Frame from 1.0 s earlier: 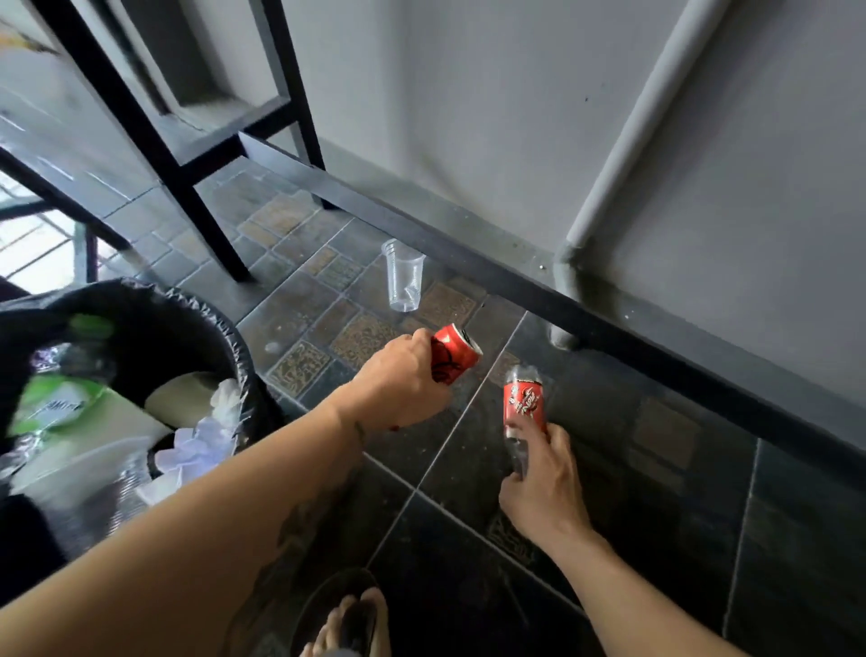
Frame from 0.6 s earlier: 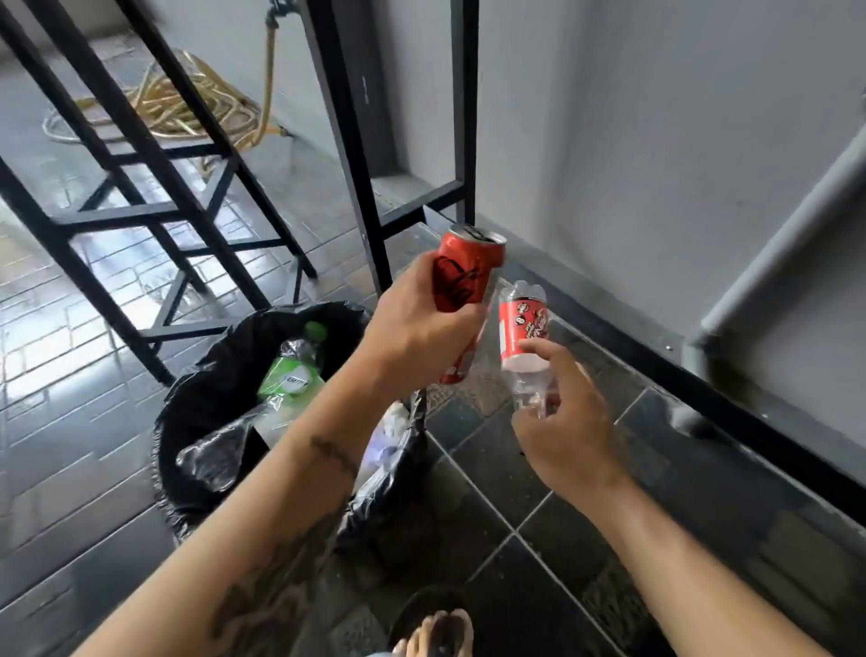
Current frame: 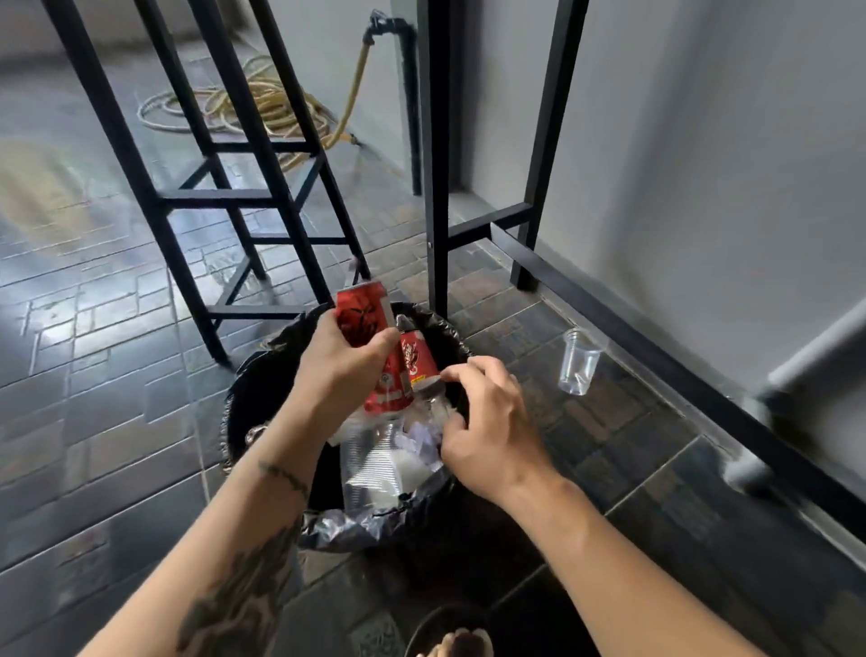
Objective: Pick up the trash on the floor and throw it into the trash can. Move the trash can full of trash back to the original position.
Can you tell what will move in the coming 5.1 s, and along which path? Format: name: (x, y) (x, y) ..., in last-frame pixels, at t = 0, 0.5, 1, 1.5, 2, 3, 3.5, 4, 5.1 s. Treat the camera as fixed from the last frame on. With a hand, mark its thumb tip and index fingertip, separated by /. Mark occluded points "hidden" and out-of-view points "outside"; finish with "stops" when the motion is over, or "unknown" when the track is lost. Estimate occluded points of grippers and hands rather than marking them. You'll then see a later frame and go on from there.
red Coca-Cola can: (374, 345) (379, 368) (379, 368) (379, 368) (379, 368) (379, 368) (379, 368) (379, 368) (392, 365)
clear plastic cup: (579, 362) (579, 362) (579, 362) (582, 361) (568, 375) (606, 367) (325, 389) (315, 433) (329, 449)
trash can with black liner: (345, 427) (345, 427) (345, 427) (345, 427) (345, 427) (345, 427) (345, 427) (345, 427) (362, 434)
left hand: (403, 324)/(383, 322) (451, 316)/(455, 284) (587, 375)/(569, 377) (598, 396)/(606, 371) (572, 412)/(567, 389) (585, 436)/(561, 350) (333, 436)/(311, 400) (352, 475)/(289, 410) (240, 431)/(262, 357)
right hand: (454, 420)/(443, 376) (536, 414)/(531, 374) (621, 472)/(625, 433) (622, 498)/(633, 456) (628, 504)/(638, 465) (553, 435)/(556, 399) (498, 453)/(490, 413) (472, 446)/(472, 396) (474, 405)/(470, 349)

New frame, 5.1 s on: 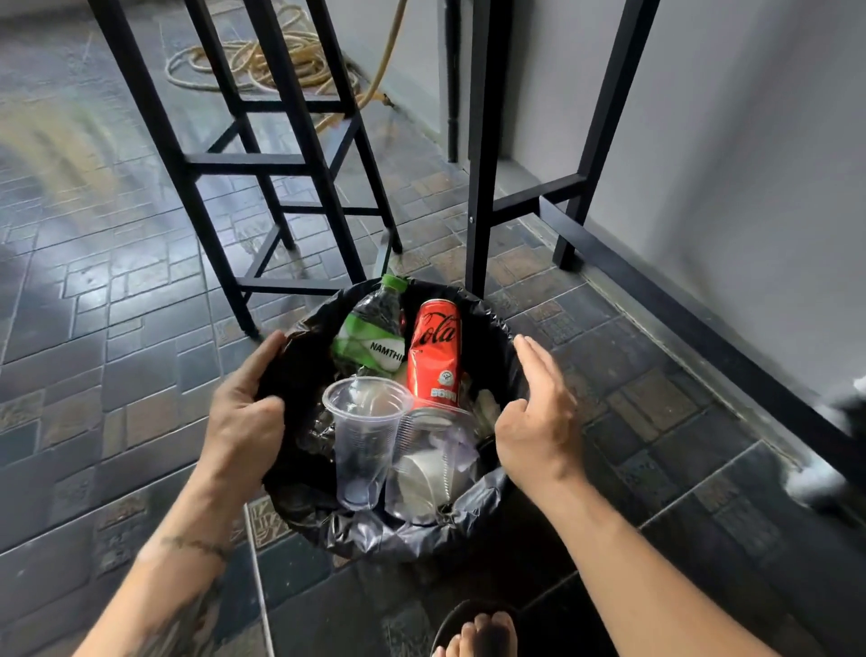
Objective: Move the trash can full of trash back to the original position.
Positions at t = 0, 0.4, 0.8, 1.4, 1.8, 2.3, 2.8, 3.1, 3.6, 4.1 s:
red Coca-Cola can: (434, 356) (475, 307) hidden hidden hidden hidden hidden hidden hidden hidden
clear plastic cup: (364, 442) (347, 457) hidden hidden hidden hidden hidden hidden hidden hidden
trash can with black liner: (392, 417) (429, 444) (571, 582) hidden hidden hidden hidden hidden hidden hidden
left hand: (273, 420)/(296, 341) (173, 400)/(220, 247) unknown
right hand: (524, 406)/(520, 342) (665, 436)/(616, 320) unknown

